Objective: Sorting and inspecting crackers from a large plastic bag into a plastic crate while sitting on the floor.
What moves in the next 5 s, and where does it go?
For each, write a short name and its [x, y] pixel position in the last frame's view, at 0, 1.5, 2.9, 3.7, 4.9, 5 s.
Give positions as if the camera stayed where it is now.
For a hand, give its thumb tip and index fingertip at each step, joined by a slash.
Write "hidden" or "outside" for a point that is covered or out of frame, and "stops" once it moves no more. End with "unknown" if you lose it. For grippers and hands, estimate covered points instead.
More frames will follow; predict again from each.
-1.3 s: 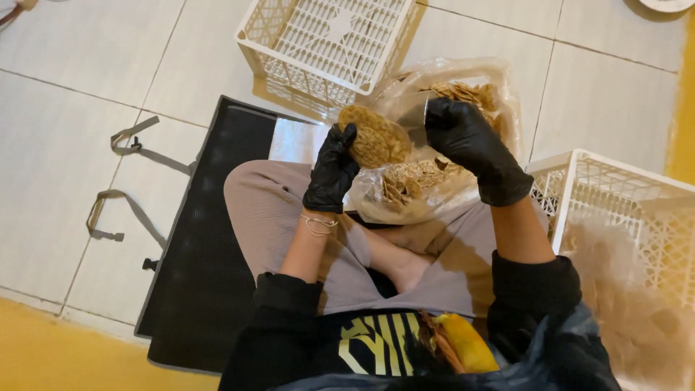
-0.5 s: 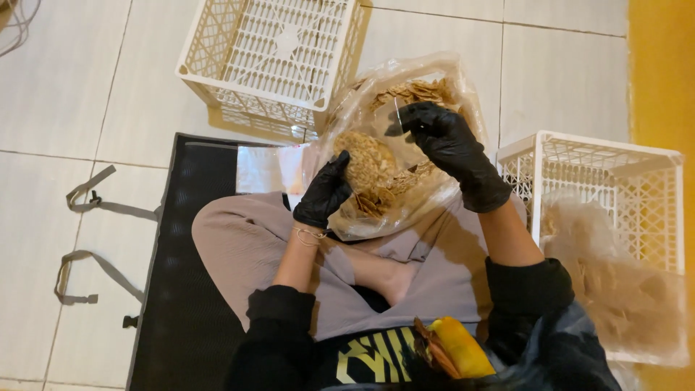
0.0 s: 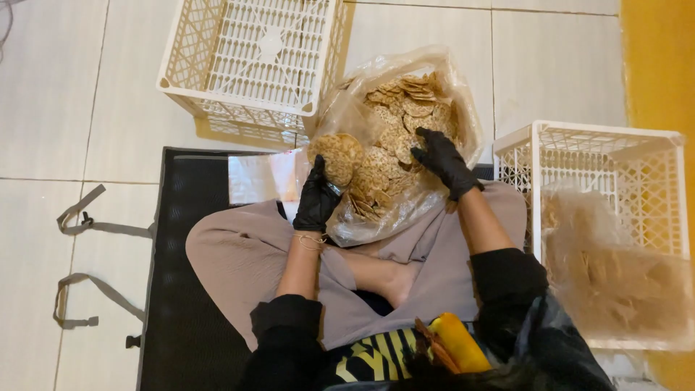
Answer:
small clear bag of crackers: [339, 156] [360, 163] [360, 162] [360, 162] [339, 160] [341, 158]
left hand: [319, 164]/[321, 154] [346, 183]/[342, 158] [351, 179]/[341, 161] [343, 175]/[339, 159] [318, 164]/[326, 158] [320, 165]/[327, 160]
right hand: [410, 150]/[414, 128] [386, 142]/[392, 137] [378, 150]/[377, 132] [394, 142]/[388, 139] [387, 137]/[398, 111] [387, 140]/[398, 115]

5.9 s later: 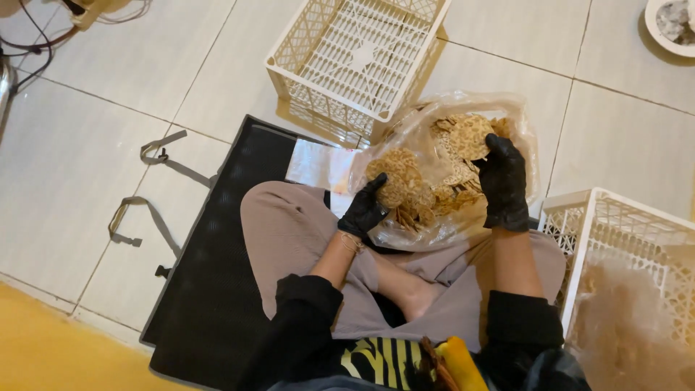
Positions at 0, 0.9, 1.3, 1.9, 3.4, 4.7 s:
small clear bag of crackers: [400, 176] [397, 170] [404, 166] [410, 163] [394, 160] [394, 167]
round golden cracker: [469, 137] [462, 152] [449, 157] [443, 151] hidden hidden
left hand: [382, 176]/[389, 174] [385, 171]/[387, 164] [387, 167]/[387, 157] [388, 165]/[388, 156] [370, 160]/[373, 157] [378, 172]/[375, 155]
right hand: [495, 140]/[491, 141] [479, 160]/[480, 153] [463, 158]/[470, 155] [456, 153]/[461, 149] [435, 175]/[457, 155] [444, 155]/[451, 154]

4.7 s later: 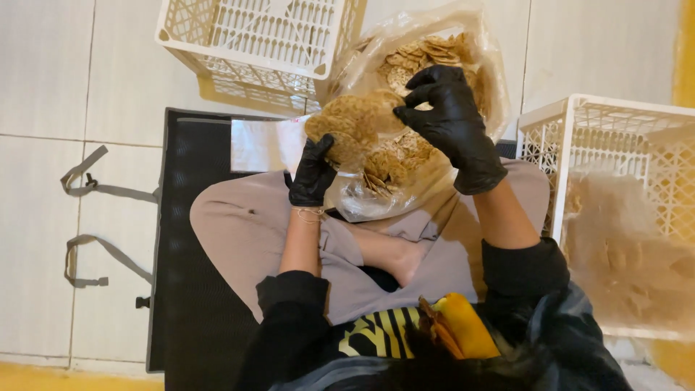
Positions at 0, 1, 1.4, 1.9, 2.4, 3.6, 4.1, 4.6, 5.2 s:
right hand: [395, 108]/[403, 104] [396, 129]/[397, 125] [392, 122]/[388, 111] [436, 87]/[429, 82] [409, 125]/[420, 103] [425, 61]/[430, 55] [405, 114]/[407, 100] [392, 121]/[399, 91] [394, 112]/[395, 98]

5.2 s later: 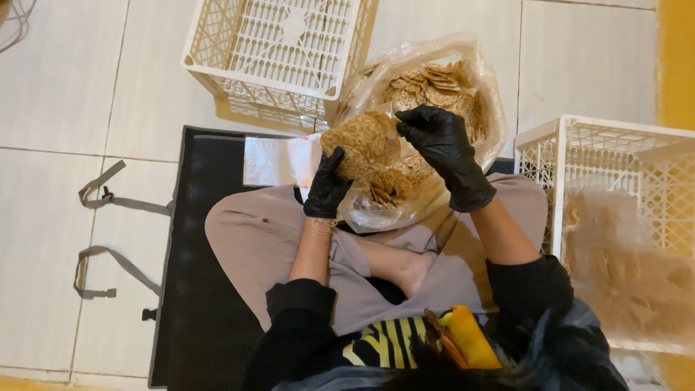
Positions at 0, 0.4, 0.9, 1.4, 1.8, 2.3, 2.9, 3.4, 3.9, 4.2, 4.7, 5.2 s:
small clear bag of crackers: [361, 142] [356, 145] [359, 145] [358, 147] [367, 149] [379, 163] [384, 170] [388, 189] [388, 203] [383, 227] [343, 275] [319, 291]
left hand: [332, 151]/[333, 145] [334, 152]/[333, 145] [336, 154]/[333, 146] [338, 151]/[337, 141] [331, 154]/[335, 147] [356, 193]/[354, 155] [382, 171]/[358, 135] [405, 197]/[396, 176] [398, 211]/[398, 179] [392, 233]/[390, 209] [360, 275]/[357, 247] [310, 285]/[316, 237]
right hand: [398, 128]/[399, 116] [391, 139]/[397, 126] [394, 138]/[395, 129] [388, 144]/[393, 128] [406, 130]/[406, 103] [399, 154]/[390, 131] [415, 161]/[393, 143] [391, 165]/[376, 159] [396, 181]/[373, 170] [382, 202]/[371, 197] [369, 234]/[355, 225] [324, 236]/[330, 243]

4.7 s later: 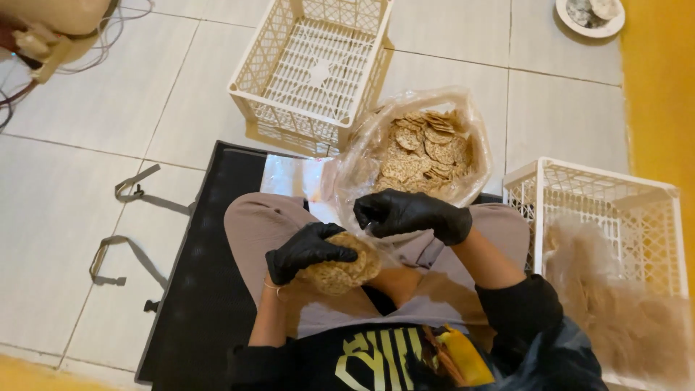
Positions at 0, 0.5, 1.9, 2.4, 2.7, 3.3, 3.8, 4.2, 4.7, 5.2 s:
small clear bag of crackers: [343, 261] [320, 274] [288, 281] [281, 259] [294, 251] [311, 231] [360, 213] [377, 210] [384, 200] [381, 194]
left hand: [358, 255]/[358, 237] [313, 268]/[322, 230] [281, 287]/[281, 242] [299, 271]/[286, 249] [299, 267]/[287, 247] [313, 243]/[300, 221] [356, 226]/[347, 205] [357, 220]/[361, 194] [358, 210]/[369, 189] [358, 206]/[364, 185]
right hand: [368, 229]/[357, 220] [330, 223]/[334, 229] [286, 239]/[284, 232] [295, 247]/[297, 236] [312, 234]/[315, 227] [336, 215]/[342, 212] [388, 188]/[398, 192] [403, 191]/[416, 192] [408, 188]/[414, 185] [414, 183]/[422, 177]

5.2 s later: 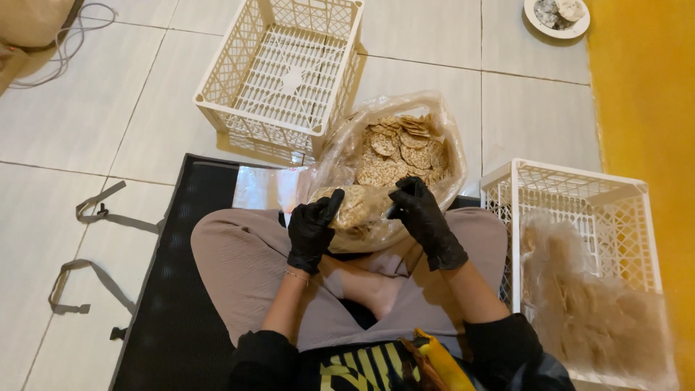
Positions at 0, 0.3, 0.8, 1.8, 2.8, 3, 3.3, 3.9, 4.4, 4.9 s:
small clear bag of crackers: [356, 206] [364, 212] [366, 214] [394, 184] [383, 188] [381, 188] [384, 188] [386, 194] [380, 180] [393, 189]
left hand: [333, 219]/[338, 198] [339, 223]/[349, 203] [337, 221]/[344, 200] [379, 193]/[384, 168] [362, 206]/[367, 180] [360, 207]/[364, 180] [357, 212]/[366, 181] [364, 212]/[370, 183] [380, 201]/[368, 180] [385, 214]/[381, 195]
right hand: [388, 193]/[397, 187] [399, 207]/[406, 198] [391, 211]/[401, 203] [431, 168]/[435, 153] [406, 187]/[402, 181] [402, 184]/[402, 177] [407, 186]/[411, 186] [407, 174]/[409, 174] [426, 177]/[429, 158] [434, 179]/[432, 176]

